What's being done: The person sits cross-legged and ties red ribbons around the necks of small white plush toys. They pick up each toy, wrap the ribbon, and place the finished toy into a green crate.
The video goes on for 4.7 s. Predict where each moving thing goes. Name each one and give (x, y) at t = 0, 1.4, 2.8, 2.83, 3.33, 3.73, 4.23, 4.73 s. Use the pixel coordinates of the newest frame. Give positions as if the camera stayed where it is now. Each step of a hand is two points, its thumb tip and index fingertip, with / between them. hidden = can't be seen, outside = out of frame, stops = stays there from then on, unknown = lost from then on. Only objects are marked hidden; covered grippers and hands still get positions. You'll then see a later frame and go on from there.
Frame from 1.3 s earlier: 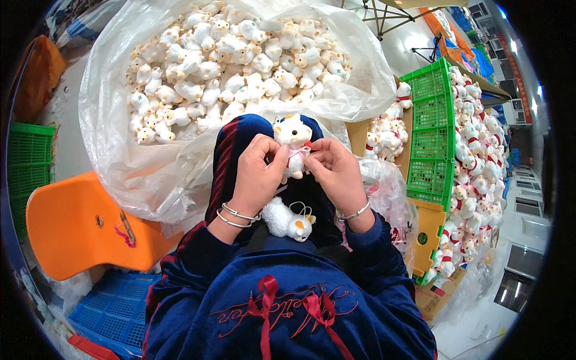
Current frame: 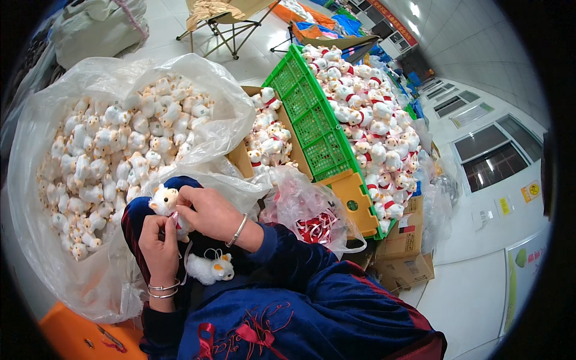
left hand: (171, 220)/(168, 227) (178, 227)/(179, 231) (176, 221)/(163, 219) (176, 222)/(162, 219) (178, 215)/(165, 210) (182, 217)/(165, 211) (176, 220)/(172, 209) (143, 216)/(140, 205)
right hand: (179, 206)/(185, 204) (185, 213)/(188, 215) (185, 208)/(184, 207) (185, 208)/(184, 208) (201, 178)/(199, 176) (183, 205)/(189, 218) (182, 208)/(182, 206) (180, 223)/(177, 185)

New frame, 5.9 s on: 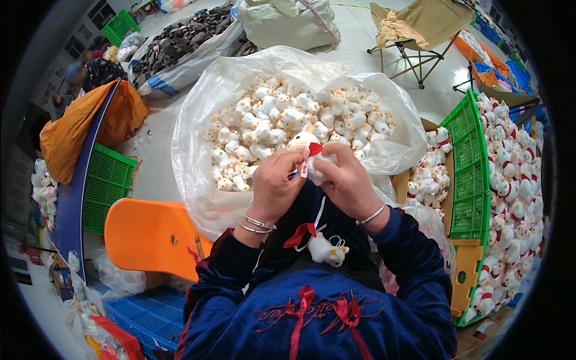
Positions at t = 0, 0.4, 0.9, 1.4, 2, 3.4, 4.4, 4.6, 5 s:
white plush toy with red ribbon: (307, 155) (314, 159) (318, 151) (300, 159) (320, 170) (326, 182) (337, 174) (346, 172) (336, 183)
left hand: (305, 167)/(302, 161) (310, 164)/(305, 161) (305, 169)/(301, 149) (306, 172)/(307, 158) (324, 180)/(328, 166) (329, 192)/(327, 169) (333, 201)/(322, 171) (338, 202)/(330, 184) (318, 183)/(320, 183)
right hand: (322, 179)/(317, 164) (323, 182)/(319, 165) (319, 175)/(334, 158) (324, 165)/(325, 155) (334, 168)/(335, 163) (340, 183)/(334, 172) (333, 201)/(347, 175) (338, 197)/(354, 175) (337, 204)/(345, 183)

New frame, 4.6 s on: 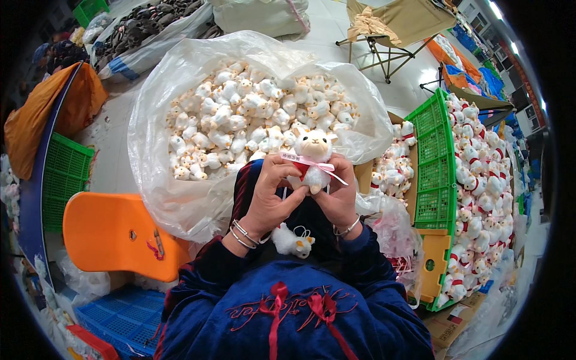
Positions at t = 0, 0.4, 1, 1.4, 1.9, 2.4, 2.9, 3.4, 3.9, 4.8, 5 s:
white plush toy with red ribbon: (313, 160) (302, 172) (300, 179) (302, 180) (297, 180) (293, 181) (295, 181) (299, 183) (298, 184) (292, 182) (317, 178)
left hand: (305, 192)/(296, 172) (283, 171)/(285, 172) (293, 192)/(290, 180) (299, 187)/(294, 186) (289, 185)/(289, 190) (287, 186)/(287, 188) (289, 188)/(286, 192) (294, 192)/(289, 193) (295, 193)/(291, 194) (274, 184)/(286, 190) (276, 186)/(288, 189)
right hand: (304, 186)/(322, 164) (302, 193)/(310, 172) (303, 199)/(310, 180) (304, 203)/(310, 179) (307, 187)/(306, 180) (308, 179)/(303, 182) (313, 180)/(312, 177) (312, 184)/(312, 184) (309, 182)/(310, 183) (288, 201)/(300, 179) (309, 190)/(324, 173)

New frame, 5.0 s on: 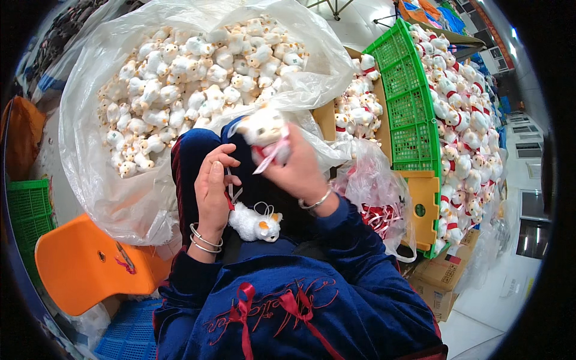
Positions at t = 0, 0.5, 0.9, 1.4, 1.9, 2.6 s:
white plush toy with red ribbon: (267, 137) (380, 139) stops
white plush toy: (255, 223) (255, 223) (251, 223) (252, 225) (266, 206) (258, 223)
red ribbon with white ties: (230, 200) (230, 200) (230, 200) (230, 200) (217, 207) (245, 173)
left hand: (215, 161)/(233, 160) (222, 161)/(231, 159) (201, 166)/(210, 161) (198, 193)/(203, 194) (213, 214)/(208, 211) (247, 210)/(245, 210)
right hand: (260, 156)/(274, 129) (318, 161)/(323, 149) (258, 243)/(248, 205) (271, 228)/(258, 210) (287, 212)/(276, 194) (249, 179)/(247, 179)

